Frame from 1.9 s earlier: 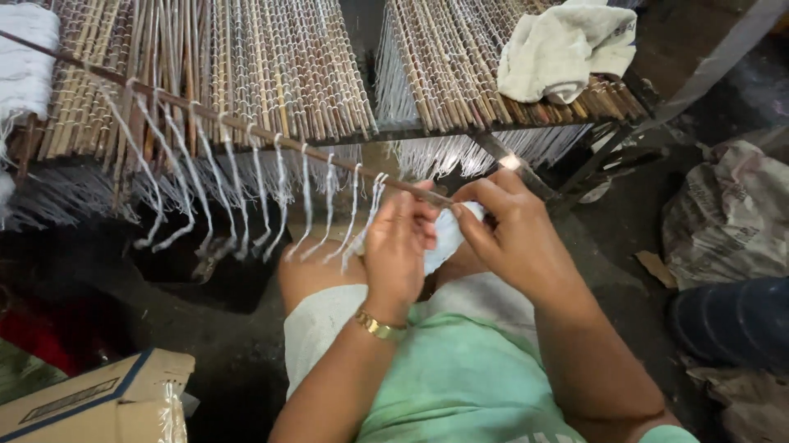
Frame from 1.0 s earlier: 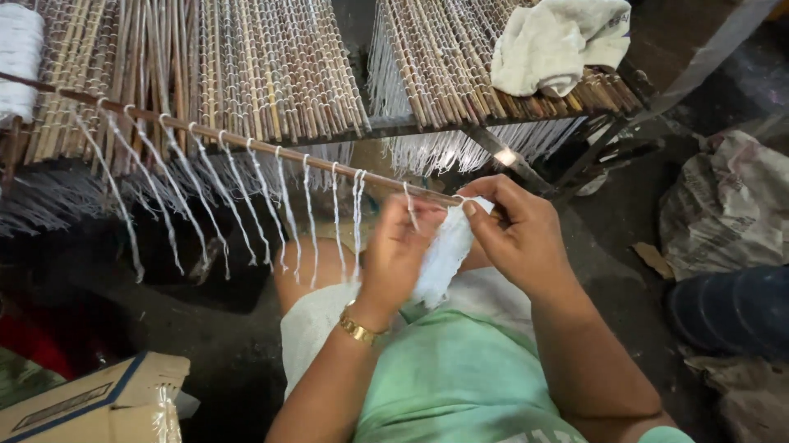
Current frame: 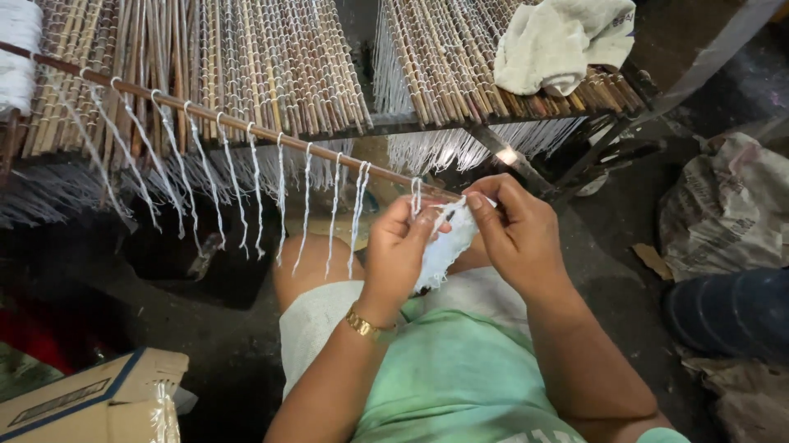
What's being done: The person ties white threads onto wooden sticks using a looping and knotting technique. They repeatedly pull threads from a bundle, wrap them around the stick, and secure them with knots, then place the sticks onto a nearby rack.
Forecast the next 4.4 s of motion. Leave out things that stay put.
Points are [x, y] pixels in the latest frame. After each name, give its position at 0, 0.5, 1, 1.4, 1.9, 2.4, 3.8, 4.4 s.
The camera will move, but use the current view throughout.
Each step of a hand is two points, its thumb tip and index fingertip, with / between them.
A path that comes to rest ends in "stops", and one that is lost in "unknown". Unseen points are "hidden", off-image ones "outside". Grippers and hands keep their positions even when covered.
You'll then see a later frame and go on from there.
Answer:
wooden stick with spaced hanging threads: [244, 127] [245, 128] [246, 151] [188, 171] [251, 163] [222, 143] [228, 146] [253, 99]
bundle of white threads: [448, 241] [453, 238] [439, 243] [608, 238] [484, 285] stops
left hand: [432, 214]/[440, 203] [443, 213]/[450, 209] [391, 192]/[402, 188] [296, 183]/[308, 179] [381, 200]/[392, 196] [445, 213]/[450, 214] [409, 209]/[420, 221] [461, 222]/[457, 215]
right hand: [475, 196]/[471, 202] [468, 201]/[470, 200] [471, 214]/[471, 208] [674, 201]/[674, 192] [488, 235]/[486, 214] [451, 222]/[440, 193] [476, 212]/[460, 201] [476, 209]/[471, 194]

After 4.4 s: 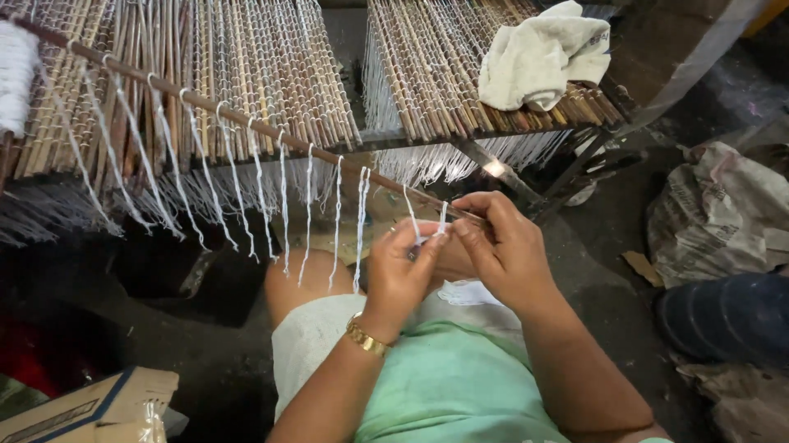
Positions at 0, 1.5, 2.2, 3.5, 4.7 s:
wooden stick with spaced hanging threads: [244, 119] [344, 73] [348, 88] hidden [323, 44]
left hand: [449, 234]/[444, 228] [423, 241]/[417, 234] [438, 160]/[446, 117] [404, 253]/[407, 253] [369, 220]/[373, 227]
right hand: [461, 222]/[457, 207] [562, 161]/[546, 136] [558, 167]/[551, 152] outside [367, 119]/[363, 112]

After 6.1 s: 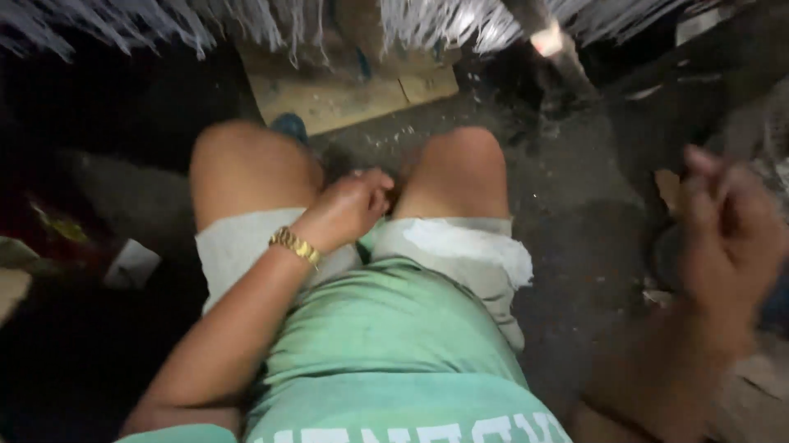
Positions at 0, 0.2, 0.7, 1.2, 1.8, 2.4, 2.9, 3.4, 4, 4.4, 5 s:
bundle of white threads: [469, 244] [468, 239] [473, 240] [475, 237] [417, 199] [384, 164] [384, 198] [382, 240] [380, 244] [368, 245] [398, 249]
light wooden stick: hidden [640, 242] [646, 306] [643, 300] [606, 279] [477, 214] [338, 240] [365, 244] [369, 226] [377, 235] [424, 280]
left hand: [388, 200]/[397, 188] [409, 248]/[414, 215] [413, 231]/[428, 224] [415, 228]/[429, 219] [329, 175]/[327, 170] [372, 153]/[367, 149] [412, 234]/[426, 195] [393, 224]/[404, 217] [392, 221]/[397, 217] [363, 221]/[381, 201] [381, 121]/[359, 117]
right hand: [703, 199]/[705, 175] [714, 275]/[716, 273] [717, 336]/[736, 330] [709, 333]/[735, 322] [623, 286]/[638, 288] [540, 254]/[539, 252] [433, 236]/[434, 228] [428, 206]/[432, 211] [419, 196]/[425, 200] [421, 208]/[425, 208] [479, 247]/[464, 240]

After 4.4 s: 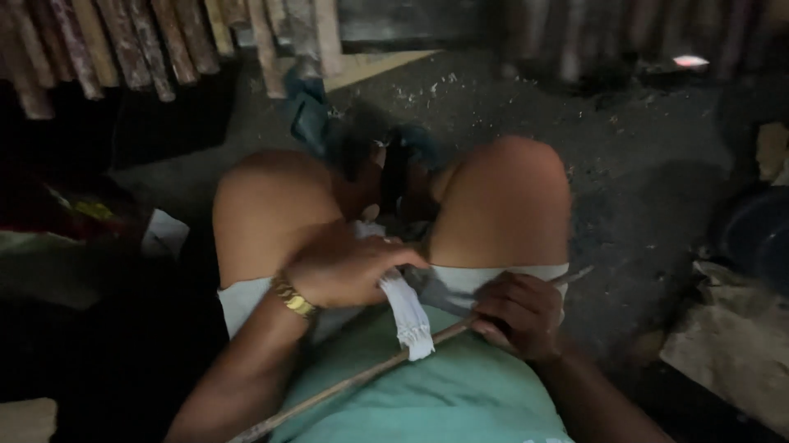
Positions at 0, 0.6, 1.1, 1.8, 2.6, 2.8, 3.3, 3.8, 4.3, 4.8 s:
bundle of white threads: [402, 302] [460, 372] [475, 316] [461, 272] [464, 250] [468, 252] [469, 257] [469, 254] [461, 238] [435, 268]
light wooden stick: [417, 351] [470, 419] [462, 323] [538, 260] [529, 288] [536, 288] [532, 293] [535, 289] [496, 305] [401, 268]
small bunch of loose white threads: hidden [399, 100] [409, 176] [211, 309] [242, 298] [239, 286] [270, 298] [270, 300] [263, 300] hidden
left hand: [398, 291]/[419, 265] [420, 132]/[392, 119] [389, 195]/[379, 189] [212, 320]/[216, 315] [266, 313]/[263, 318] [248, 297]/[249, 291] [268, 302]/[272, 276] [266, 304]/[276, 276] [282, 308]/[220, 265] [421, 304]/[436, 298]
right hand: [471, 323]/[475, 307] [540, 393]/[520, 360] [570, 339]/[569, 333] [582, 278]/[593, 283] [574, 290]/[587, 295] [595, 306]/[593, 307] [593, 303]/[595, 308] [592, 298]/[600, 311] [568, 286]/[579, 278] [510, 293]/[485, 260]

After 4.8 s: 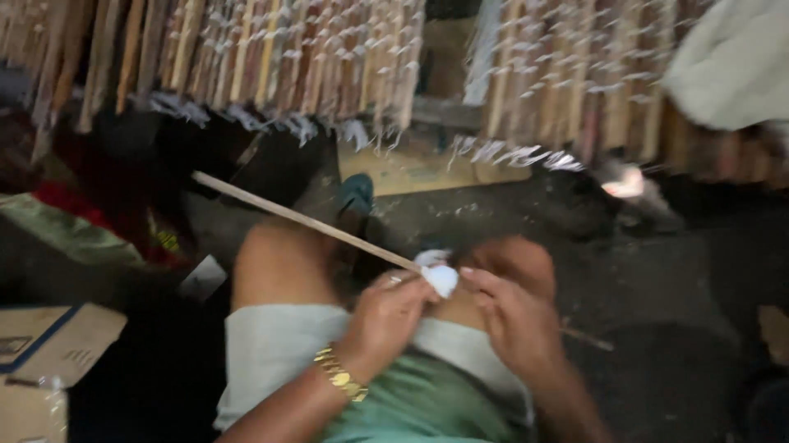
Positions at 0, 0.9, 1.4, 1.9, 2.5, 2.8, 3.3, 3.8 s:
bundle of white threads: [436, 271] [437, 354] [489, 338] [544, 322] [457, 383] [433, 371] [429, 386] [437, 367]
light wooden stick: [413, 266] [359, 273] [454, 277] [561, 283] [404, 355] [406, 351] [360, 310] [358, 294]
left hand: [422, 291]/[433, 290] [439, 335]/[451, 324] [405, 243]/[389, 235] [374, 297]/[370, 286] [258, 300]/[325, 291] [253, 289]/[321, 289] [342, 326]/[367, 287] [438, 345]/[442, 330]
right hand: [488, 303]/[472, 277] [515, 349]/[508, 335] unknown

